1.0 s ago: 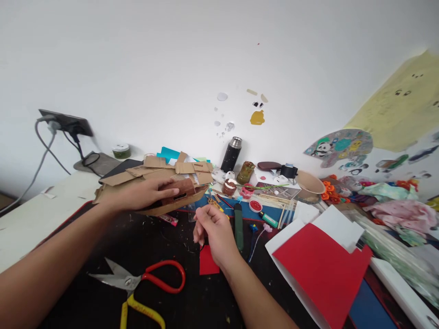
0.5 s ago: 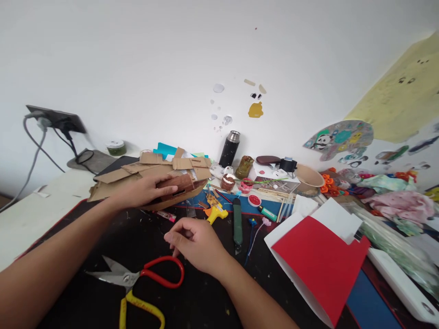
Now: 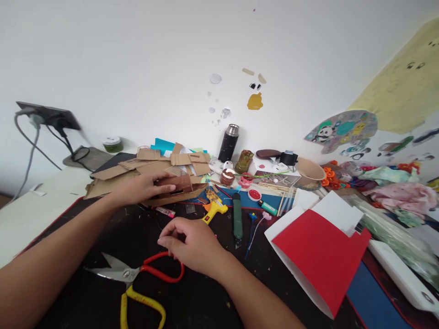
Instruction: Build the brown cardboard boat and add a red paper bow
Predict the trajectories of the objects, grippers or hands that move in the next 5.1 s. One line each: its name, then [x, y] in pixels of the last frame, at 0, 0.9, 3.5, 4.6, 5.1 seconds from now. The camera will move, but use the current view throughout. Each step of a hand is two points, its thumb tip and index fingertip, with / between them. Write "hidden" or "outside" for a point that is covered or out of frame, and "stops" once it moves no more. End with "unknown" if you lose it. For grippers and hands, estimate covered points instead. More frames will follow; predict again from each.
right hand: [156, 242]/[158, 243] [165, 231]/[162, 233] [166, 232]/[163, 236] [164, 236]/[162, 237] [162, 238]/[162, 238]

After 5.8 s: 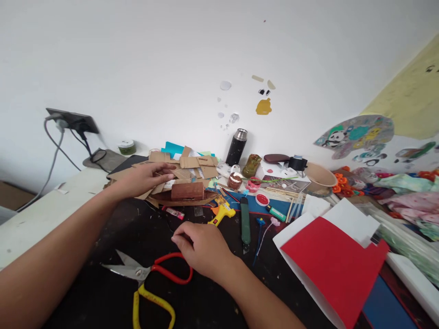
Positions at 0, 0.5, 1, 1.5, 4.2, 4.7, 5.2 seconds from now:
brown cardboard boat: [187, 195] [188, 194] [173, 178] [177, 192] [206, 187] [195, 196] [192, 191]
left hand: [176, 175]/[176, 170] [188, 202]/[192, 182] [170, 182]/[174, 163] [167, 191]/[183, 175] unknown
right hand: [174, 239]/[172, 240] [174, 239]/[172, 240] [175, 232]/[174, 235] [203, 196]/[191, 213] [224, 189]/[209, 193] [208, 196]/[202, 200] [205, 199]/[204, 188]

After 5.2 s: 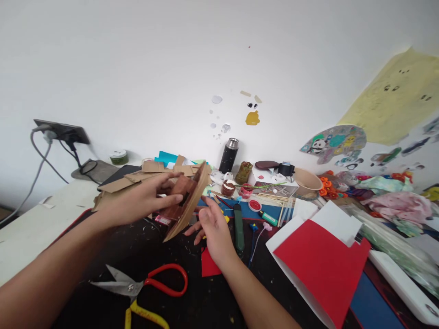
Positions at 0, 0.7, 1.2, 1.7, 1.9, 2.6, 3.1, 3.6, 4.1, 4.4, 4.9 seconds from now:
brown cardboard boat: [187, 200] [190, 187] [185, 193] [183, 198] [184, 199] [187, 196] [188, 197] [191, 195] [196, 191] [198, 188] [190, 197]
left hand: [184, 200]/[188, 177] [179, 172]/[175, 170] [180, 172]/[182, 177] [189, 182]/[181, 176] [192, 186]/[183, 178] [203, 196]/[190, 186] [203, 196]/[190, 188] [199, 196]/[193, 181] [204, 214]/[181, 165] [204, 214]/[183, 166] [179, 186]/[192, 193]
right hand: [199, 208]/[198, 197] [204, 201]/[194, 208] [201, 203]/[188, 216] [200, 203]/[188, 205] [201, 204]/[189, 205] [200, 205]/[193, 201] [199, 206]/[192, 202] [205, 202]/[194, 204] [210, 201]/[199, 204] [210, 201]/[199, 201] [217, 197]/[191, 207]

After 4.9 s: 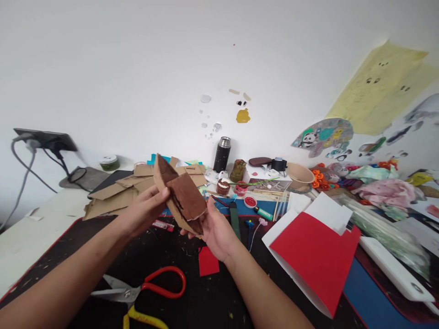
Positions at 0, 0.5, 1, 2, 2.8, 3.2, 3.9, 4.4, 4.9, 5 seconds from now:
brown cardboard boat: [182, 198] [178, 183] [188, 192] [174, 215] [174, 214] [180, 212] [198, 206] stops
left hand: [170, 189]/[185, 194] [174, 182]/[178, 174] [146, 160]/[155, 159] [151, 203]/[157, 196] [155, 199]/[167, 202] [162, 197]/[172, 198] [181, 205]/[185, 202] [184, 205]/[188, 201] [184, 204]/[187, 197] [184, 205]/[188, 195]
right hand: [210, 196]/[185, 208] [220, 193]/[200, 201] [218, 191]/[199, 199] [204, 199]/[191, 212] [204, 200]/[192, 213] [211, 195]/[195, 205] [199, 205]/[186, 211] stops

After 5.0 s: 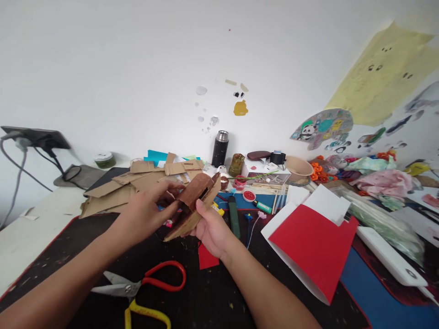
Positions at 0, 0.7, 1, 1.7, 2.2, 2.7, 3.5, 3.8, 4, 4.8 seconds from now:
brown cardboard boat: [195, 201] [191, 204] [191, 205] [189, 206] [190, 205] [187, 209] [191, 205] [189, 207] [188, 208] [189, 204]
left hand: [182, 201]/[186, 191] [180, 202]/[182, 194] [180, 202]/[181, 195] [180, 204]/[178, 198] [179, 205]/[186, 188] [174, 203]/[183, 198] [178, 203]/[184, 191] [175, 204]/[186, 193] [171, 204]/[183, 198] [175, 207]/[189, 199]
right hand: [198, 200]/[185, 207] [195, 203]/[180, 214] [193, 203]/[176, 220] [193, 205]/[177, 227] [193, 205]/[177, 223] [191, 207]/[176, 231] [194, 203]/[181, 223] [192, 205]/[179, 225] [191, 207]/[178, 226] [188, 208]/[181, 222]

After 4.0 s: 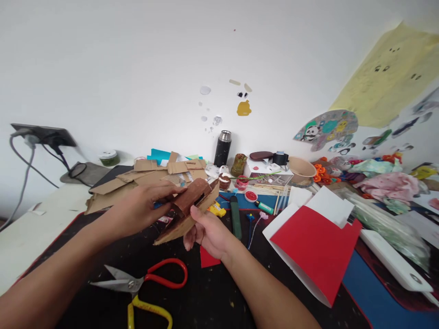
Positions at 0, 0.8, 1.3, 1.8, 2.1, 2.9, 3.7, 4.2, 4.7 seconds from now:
right hand: [193, 206]/[180, 224] [191, 207]/[183, 221] [186, 211]/[179, 221] [190, 208]/[181, 226] [191, 207]/[178, 225] [190, 207]/[180, 221] [188, 210]/[177, 222] [187, 210]/[175, 222] [191, 206]/[179, 219]

